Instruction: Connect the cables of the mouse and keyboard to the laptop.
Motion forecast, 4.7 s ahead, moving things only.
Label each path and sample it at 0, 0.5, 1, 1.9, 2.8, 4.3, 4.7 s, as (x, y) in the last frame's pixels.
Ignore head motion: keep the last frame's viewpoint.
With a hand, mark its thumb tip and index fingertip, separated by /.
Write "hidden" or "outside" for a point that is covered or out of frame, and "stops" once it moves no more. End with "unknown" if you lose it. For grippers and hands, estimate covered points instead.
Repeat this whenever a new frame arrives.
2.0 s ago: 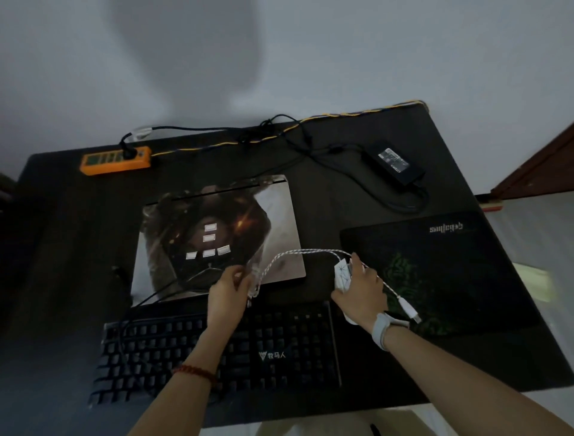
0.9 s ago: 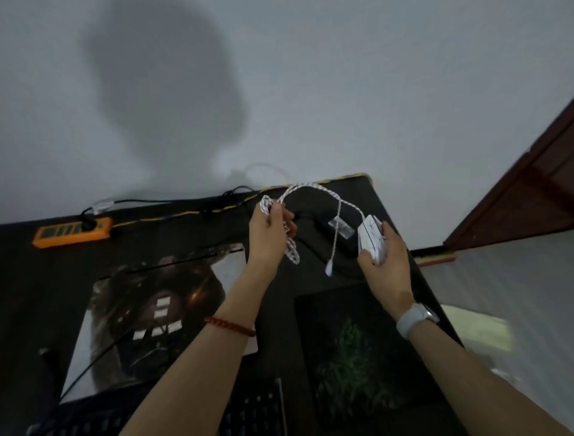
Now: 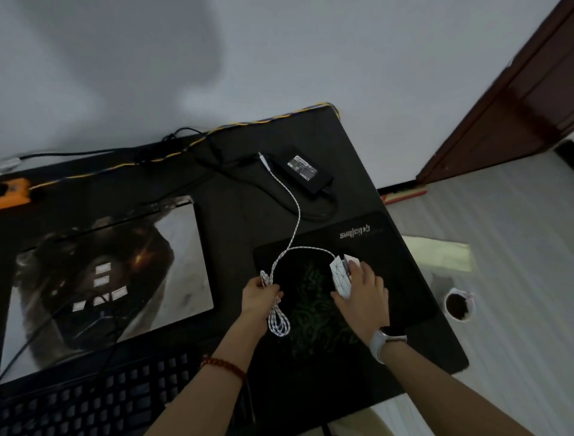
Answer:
white computer mouse: (343, 278) (349, 279) (355, 273) stops
white braided mouse cable: (275, 307) (303, 300) (289, 288) (272, 274) (279, 278) outside outside
left hand: (278, 288)/(274, 283) (299, 279)/(283, 281) (209, 249)/(207, 244) (210, 250)/(213, 242) (186, 266)/(174, 251) (118, 349)/(112, 332) outside/(30, 427)
right hand: (330, 292)/(351, 260) (339, 267)/(355, 247) (289, 200)/(285, 202) (234, 214)/(225, 217) (219, 249)/(210, 243) (173, 337)/(164, 324) (168, 400)/(134, 375)

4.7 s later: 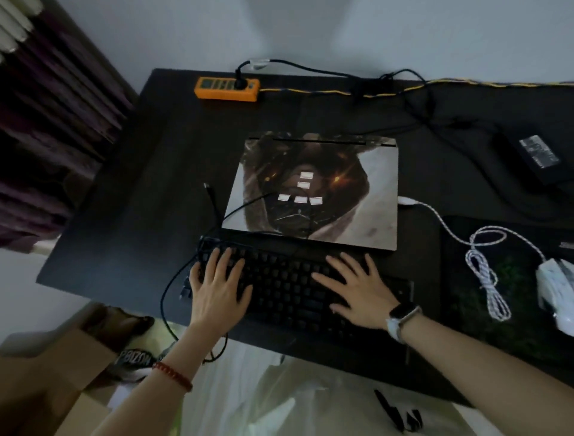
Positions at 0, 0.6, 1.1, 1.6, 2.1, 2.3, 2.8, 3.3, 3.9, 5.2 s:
black keyboard cable: (211, 234) (211, 234) (179, 235) (142, 152) (135, 196) (131, 203) (130, 203) (139, 199) (145, 195) (161, 203)
left hand: (248, 286)/(237, 267) (224, 271)/(202, 242) (179, 253)/(178, 250) (131, 167)/(124, 162) (137, 163)/(145, 162) (124, 173)/(131, 175) (117, 139)/(117, 144) (128, 151)/(131, 153) (198, 180)/(207, 179) (227, 198)/(237, 189)
right hand: (330, 305)/(313, 271) (336, 295)/(319, 267) (260, 248)/(260, 243) (178, 176)/(175, 178) (193, 178)/(200, 166) (226, 200)/(235, 189) (190, 191)/(197, 185) (184, 147)/(191, 143) (234, 180)/(233, 179) (242, 196)/(252, 180)

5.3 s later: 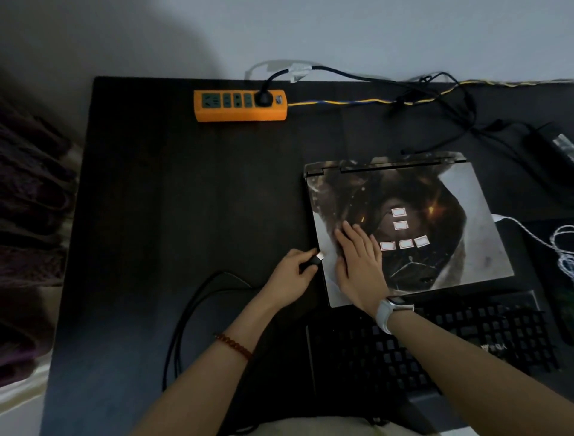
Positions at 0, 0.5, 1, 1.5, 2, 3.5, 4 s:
left hand: (314, 263)/(313, 244) (314, 261)/(313, 244) (310, 251)/(307, 233) (303, 255)/(301, 243) (302, 258)/(304, 245) (302, 273)/(315, 248) (302, 268)/(313, 242)

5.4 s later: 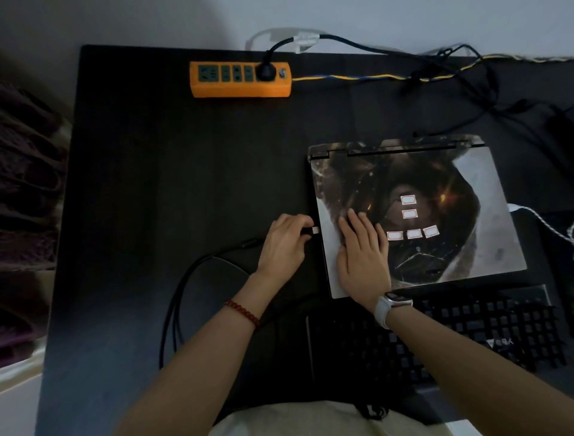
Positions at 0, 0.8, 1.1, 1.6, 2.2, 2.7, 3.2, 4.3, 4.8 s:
left hand: (304, 235)/(308, 224) (304, 244)/(300, 222) (303, 226)/(298, 220) (302, 233)/(302, 214) (306, 234)/(304, 222) (306, 234)/(307, 222) (308, 239)/(308, 227) (309, 237)/(308, 228) (310, 240)/(306, 236)

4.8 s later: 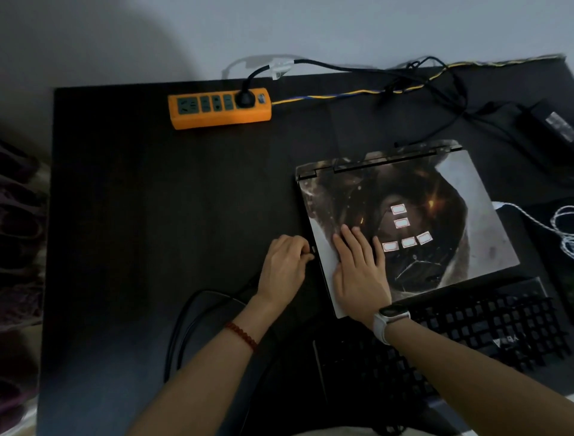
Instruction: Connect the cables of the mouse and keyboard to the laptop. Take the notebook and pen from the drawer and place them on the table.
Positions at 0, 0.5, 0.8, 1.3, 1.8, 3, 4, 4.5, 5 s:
black keyboard cable: (192, 301) (191, 304) (180, 326) (174, 348) (204, 207) (232, 419) hidden hidden hidden
left hand: (307, 260)/(303, 257) (311, 253)/(309, 242) (280, 283)/(264, 242) (168, 280)/(159, 280) (222, 200)/(205, 170) outside outside outside unknown
right hand: (337, 266)/(337, 241) (338, 265)/(337, 240) (338, 268)/(336, 243) (232, 280)/(232, 267) (252, 217)/(258, 195) outside outside unknown

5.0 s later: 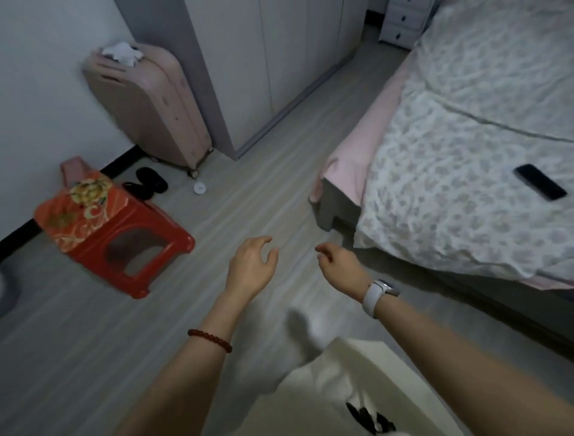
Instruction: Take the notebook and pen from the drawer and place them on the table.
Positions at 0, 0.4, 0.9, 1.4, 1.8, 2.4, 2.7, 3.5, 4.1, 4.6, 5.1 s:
left hand: (274, 243)/(269, 232) (278, 80)/(274, 80) outside outside outside outside outside outside outside outside outside
right hand: (320, 247)/(315, 240) (309, 93)/(306, 95) outside outside outside outside outside outside outside outside outside

